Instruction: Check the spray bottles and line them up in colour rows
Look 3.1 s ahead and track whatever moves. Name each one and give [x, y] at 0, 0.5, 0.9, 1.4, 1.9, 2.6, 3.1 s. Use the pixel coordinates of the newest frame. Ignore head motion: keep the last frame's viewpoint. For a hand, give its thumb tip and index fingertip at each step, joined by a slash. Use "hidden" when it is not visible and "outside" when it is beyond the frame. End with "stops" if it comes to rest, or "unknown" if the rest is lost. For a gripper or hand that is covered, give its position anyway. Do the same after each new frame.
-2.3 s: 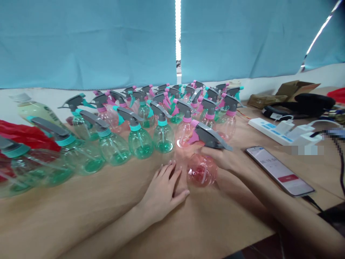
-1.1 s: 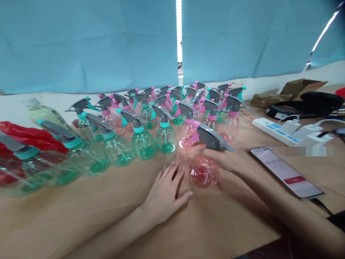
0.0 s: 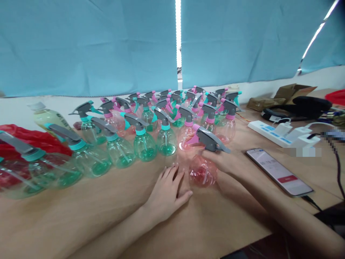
pink spray bottle: [203, 164] [202, 164] [207, 161] [258, 127] [242, 122] [243, 125] [243, 125]
left hand: [192, 192]/[186, 171] [191, 190]/[186, 171] [192, 185]/[187, 169] [223, 177]/[219, 164] [237, 170]/[233, 158] [243, 168]/[238, 156] [206, 195]/[206, 186]
right hand: [204, 153]/[202, 153] [194, 152]/[193, 145] [204, 164]/[211, 161] [258, 126]/[260, 126] [242, 116]/[243, 117] [252, 126]/[258, 119] [180, 173]/[177, 167]

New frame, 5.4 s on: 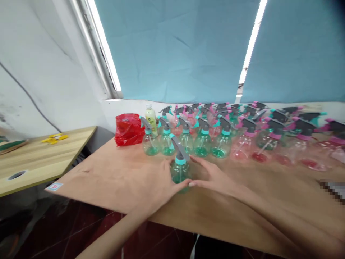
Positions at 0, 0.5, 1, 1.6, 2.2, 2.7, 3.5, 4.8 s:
green spray bottle: [181, 168] [256, 169] [254, 157] [255, 152] [255, 152] [257, 152] [254, 155] hidden
left hand: [189, 178]/[177, 158] [262, 193]/[242, 158] [237, 184]/[233, 161] [236, 182]/[231, 164] [236, 182]/[231, 164] [236, 181]/[233, 164] [237, 180]/[233, 166] [236, 181]/[231, 168]
right hand: [191, 183]/[190, 156] [239, 152]/[238, 147] [243, 145]/[236, 138] [248, 146]/[249, 143] [244, 139]/[245, 141] [246, 138]/[244, 143] [242, 142]/[237, 134] unknown

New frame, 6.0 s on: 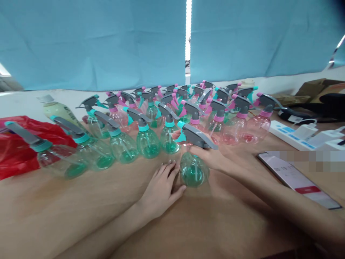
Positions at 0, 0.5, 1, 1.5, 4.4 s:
right hand: [188, 149]/[175, 140] [190, 148]/[192, 149] [187, 147]/[193, 154] [195, 154]/[187, 149] unknown

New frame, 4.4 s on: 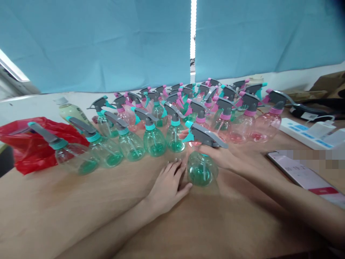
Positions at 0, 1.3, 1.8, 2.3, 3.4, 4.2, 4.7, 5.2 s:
green spray bottle: hidden [203, 162] [205, 162] hidden [132, 191] [24, 187] [45, 168] [44, 161]
green spray bottle: [74, 155] [74, 155] [74, 155] [74, 155] [74, 155] [73, 164] [81, 161] [72, 178]
left hand: [191, 184]/[187, 166] [191, 184]/[187, 165] [190, 184]/[188, 166] [190, 183]/[187, 166] [150, 200]/[132, 174] [33, 190]/[19, 176] [51, 173]/[41, 161] outside

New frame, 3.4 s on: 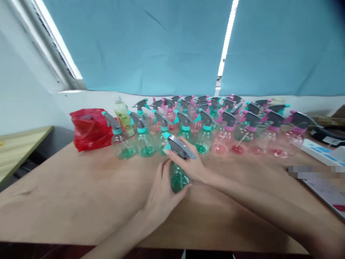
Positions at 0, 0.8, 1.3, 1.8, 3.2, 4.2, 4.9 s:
green spray bottle: [180, 170] [89, 156] [100, 146] [100, 139] stops
green spray bottle: [122, 142] [121, 146] [124, 145] [121, 156] [234, 168] [222, 158] [221, 157]
left hand: [187, 182]/[174, 159] [94, 160]/[85, 148] [104, 150]/[96, 139] [85, 152]/[68, 143] [257, 189]/[237, 151] [217, 180]/[208, 159] [217, 179]/[210, 162]
right hand: [166, 152]/[170, 148] [109, 125]/[116, 119] [107, 124]/[113, 120] [98, 136]/[107, 128] [238, 150]/[233, 145] [217, 134]/[225, 140] [218, 138]/[215, 134]

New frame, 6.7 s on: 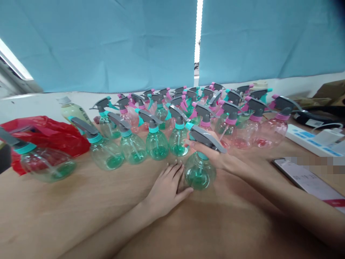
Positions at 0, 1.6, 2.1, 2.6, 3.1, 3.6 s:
right hand: [188, 142]/[199, 147] [188, 147]/[183, 142] [187, 143]/[188, 145] [187, 141]/[198, 146] [188, 147]/[185, 143] [186, 149]/[183, 139]

